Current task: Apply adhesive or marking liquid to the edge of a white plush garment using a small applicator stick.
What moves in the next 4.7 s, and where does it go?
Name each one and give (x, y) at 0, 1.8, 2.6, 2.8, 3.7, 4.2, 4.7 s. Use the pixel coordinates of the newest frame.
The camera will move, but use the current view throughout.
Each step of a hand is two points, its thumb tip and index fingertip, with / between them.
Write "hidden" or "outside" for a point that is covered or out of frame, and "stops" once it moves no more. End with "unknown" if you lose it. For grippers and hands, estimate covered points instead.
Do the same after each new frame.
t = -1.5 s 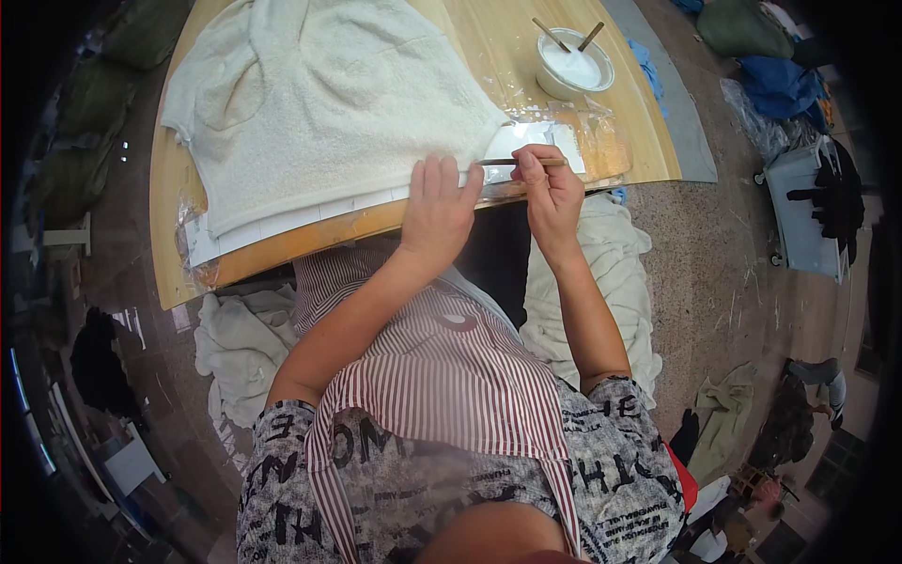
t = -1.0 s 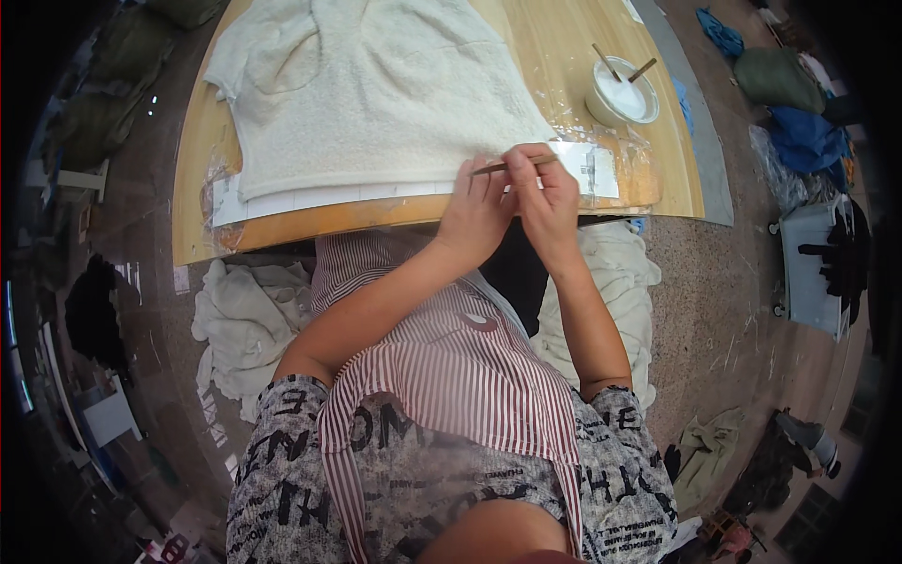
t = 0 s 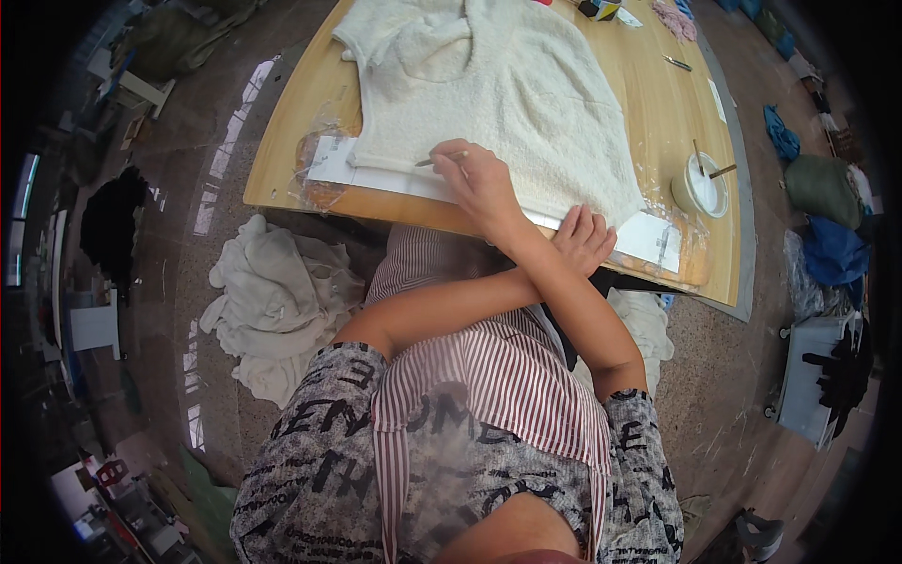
white plush garment: hidden (548, 383) (635, 385) (663, 345) (518, 298) (504, 327) (481, 351)
thin applicator stick: (443, 158) (707, 209) stops
left hand: (594, 257)/(608, 228) (285, 291)/(282, 284) (493, 288)/(496, 275) (611, 341)/(637, 313) (305, 88)/(423, 22) (357, 268)/(443, 236) (304, 451)/(315, 367)
right hand: (439, 156)/(438, 153) (559, 410)/(566, 417) (639, 389)/(636, 374) (671, 365)/(670, 341) (567, 362)/(557, 327) (629, 310)/(654, 285) (627, 324)/(618, 305)

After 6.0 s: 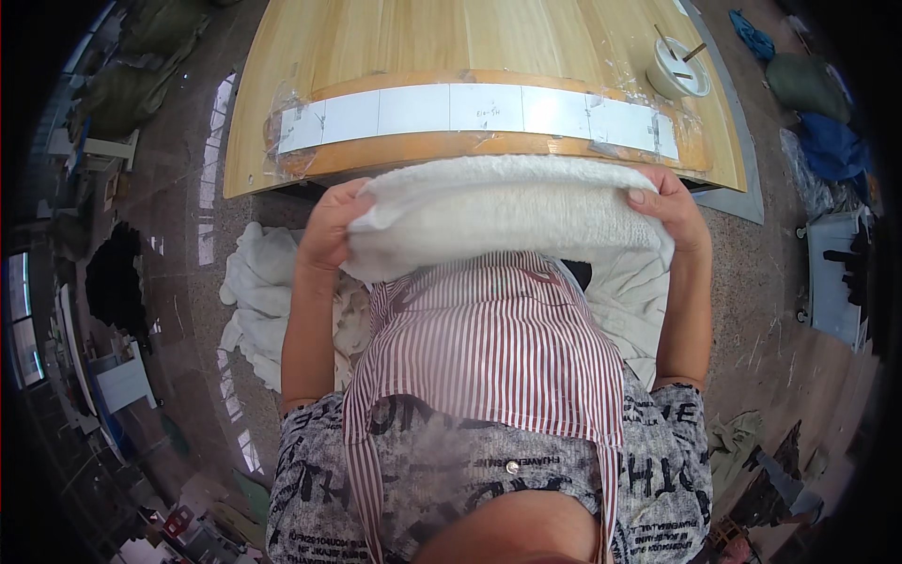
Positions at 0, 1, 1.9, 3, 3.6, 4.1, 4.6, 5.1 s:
white plush garment: (500, 219) (479, 211) (461, 163) (475, 160) (472, 156) (473, 159) (479, 153) (490, 144)
left hand: (375, 207)/(391, 197) (347, 214)/(348, 205) (302, 123)/(296, 122) (557, 174)/(551, 190) (557, 152)/(559, 178) (557, 161)/(557, 183) (552, 167)/(557, 141) (582, 163)/(581, 124)
right hand: (614, 191)/(597, 184) (611, 238)/(608, 218) (598, 127)/(599, 111) (572, 128)/(572, 142) (577, 127)/(578, 137) (568, 183)/(582, 154) (596, 115)/(598, 116) (584, 108)/(590, 109)

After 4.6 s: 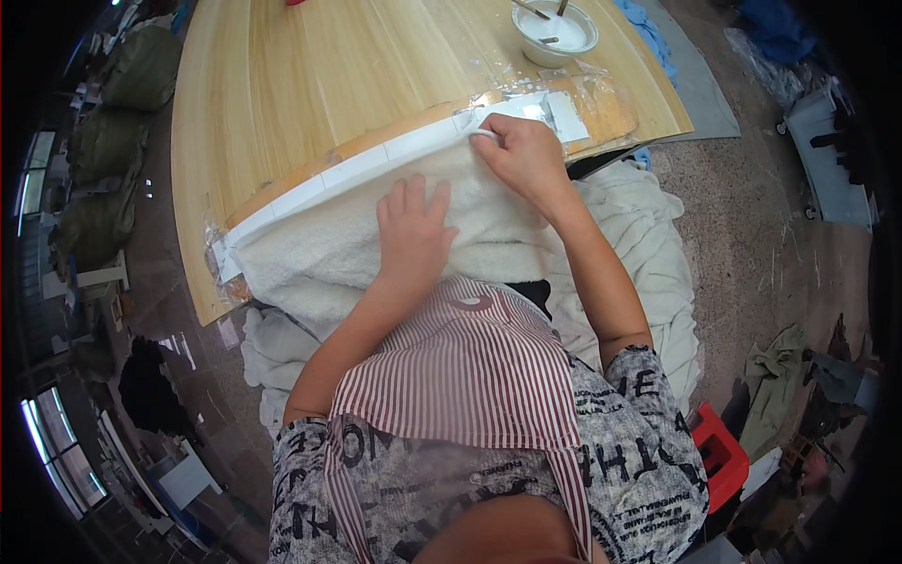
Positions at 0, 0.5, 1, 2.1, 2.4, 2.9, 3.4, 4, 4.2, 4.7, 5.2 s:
white plush garment: (374, 240) (387, 218) (394, 207) (392, 215) (380, 225) (364, 230) (363, 230) (357, 235) (361, 229) (406, 206) (445, 213)
thin applicator stick: (548, 39) (548, 39) (548, 39) (505, 107) (446, 125) (370, 141) (294, 173) (270, 197) (285, 164) (573, 14) (551, 32)
left hand: (452, 219)/(444, 193) (488, 195)/(469, 157) (486, 199)/(475, 153) (490, 195)/(490, 153) (497, 187)/(495, 148) (497, 172)/(487, 133) (511, 183)/(500, 141) (505, 178)/(502, 143) (511, 178)/(504, 137) (497, 183)/(498, 135) (360, 169)/(362, 134)
right hand: (480, 140)/(486, 136) (472, 132)/(482, 127) (542, 49)/(558, 32) (514, 98)/(508, 107) (469, 106)/(460, 114) (375, 134)/(380, 133) (303, 163)/(307, 160) (284, 197)/(280, 191) (299, 163)/(297, 155) (562, 18)/(573, 0) (518, 137)/(539, 121)

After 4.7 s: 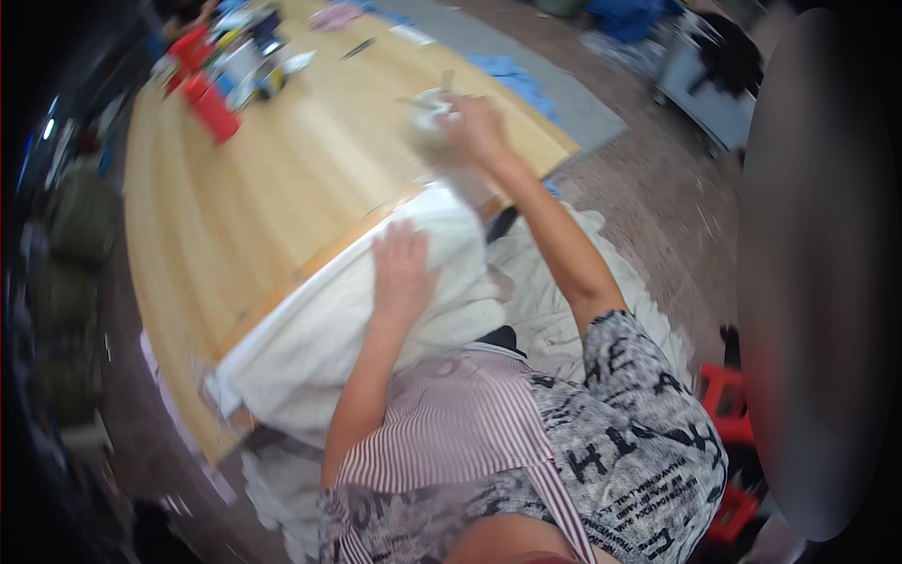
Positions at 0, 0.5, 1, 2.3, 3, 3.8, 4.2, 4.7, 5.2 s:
white plush garment: (366, 317) (400, 314) (387, 376) (431, 342) (347, 345) (376, 343) (385, 366) (382, 365) (397, 344)
thin applicator stick: (448, 113) (440, 140) stops
left hand: (433, 274)/(421, 235) (319, 296)/(313, 266) (295, 441)/(300, 430) (348, 290)/(354, 283) (160, 332)/(164, 335) (291, 301)/(297, 294) (359, 311)/(373, 300) (364, 305)/(366, 299) (373, 341)/(380, 326)
right hand: (441, 118)/(446, 99) (437, 231)/(449, 212) (445, 338)/(441, 333) (417, 329)/(408, 316) (515, 250)/(515, 230) (415, 270)/(415, 262) (375, 307)/(362, 269) (385, 286)/(386, 270) (389, 239)/(391, 230)

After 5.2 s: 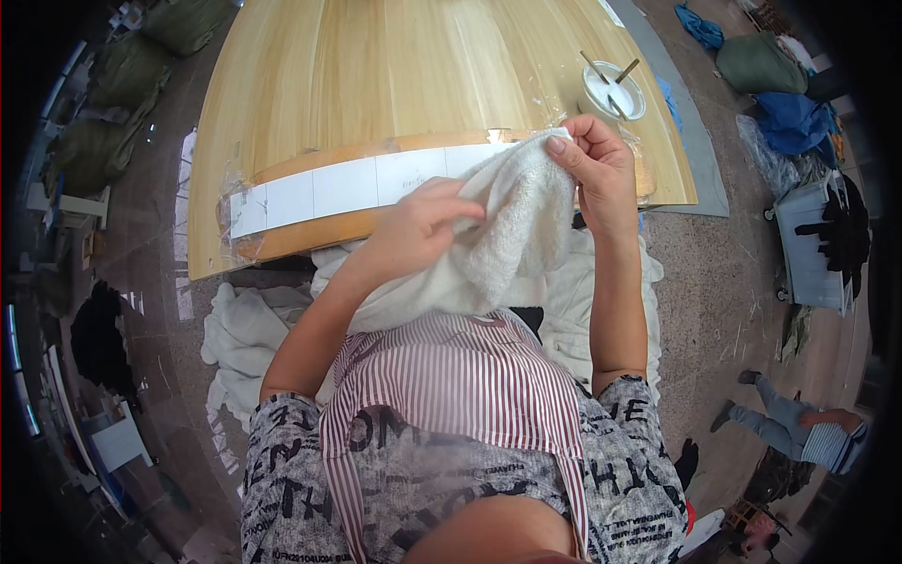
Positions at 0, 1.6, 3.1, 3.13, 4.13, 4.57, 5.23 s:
white plush garment: (479, 247) (488, 249) (490, 201) (483, 146) (390, 52) (369, 100) (393, 95)
left hand: (449, 232)/(466, 222) (460, 221)/(451, 219) (398, 166)/(396, 126) (392, 127)/(389, 86) (316, 129)/(311, 130) (252, 196)/(254, 180) (238, 190)/(236, 173)
right hand: (545, 144)/(550, 138) (572, 196)/(580, 191) (836, 348)/(848, 324) (853, 313)/(866, 287) (508, 173)/(510, 172) (532, 166)/(531, 164) (529, 170)/(528, 162)

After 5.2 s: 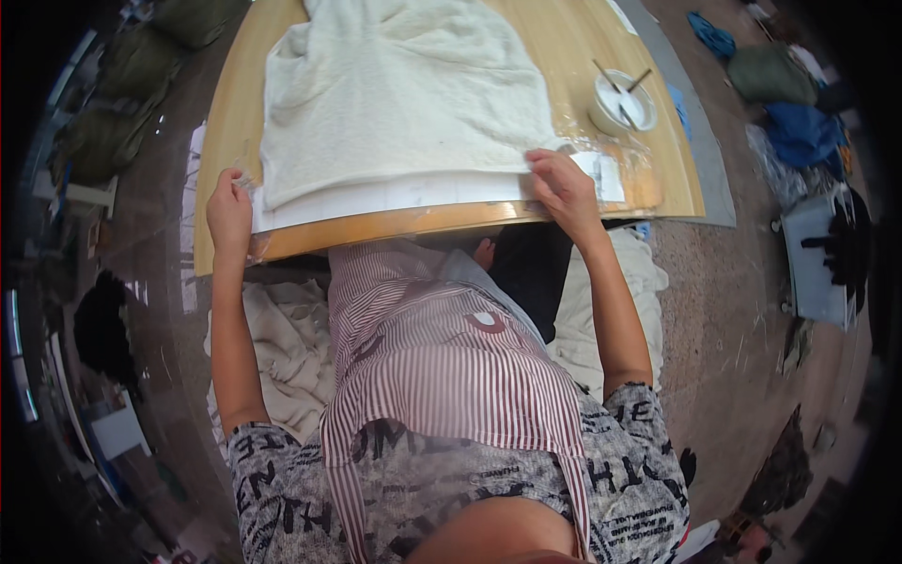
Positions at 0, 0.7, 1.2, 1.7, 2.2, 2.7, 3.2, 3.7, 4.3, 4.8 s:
white plush garment: (402, 99) (420, 100) (421, 97) (412, 101) (412, 108) (407, 110) (410, 104) (404, 102) (385, 91) (379, 89)
thin applicator stick: (629, 117) (629, 117) (624, 115) (652, 107) (560, 173) (561, 176) (552, 170) (484, 156) (407, 137) (330, 155)
left hand: (244, 189)/(242, 173) (521, 233)/(520, 175) (512, 228)/(525, 179) (509, 218)/(525, 179) (515, 216)/(527, 181) (519, 212)/(527, 182) (517, 211)/(527, 181) (526, 217)/(526, 179) (528, 209)/(533, 173) (527, 203)/(529, 174)
right hand: (537, 179)/(537, 171) (527, 182)/(532, 176) (620, 120)/(628, 115) (660, 101)/(652, 99) (573, 170)/(565, 172) (574, 172)/(567, 172) (563, 165)/(557, 167) (482, 151)/(485, 150) (412, 131)/(412, 134) (327, 149)/(331, 150)

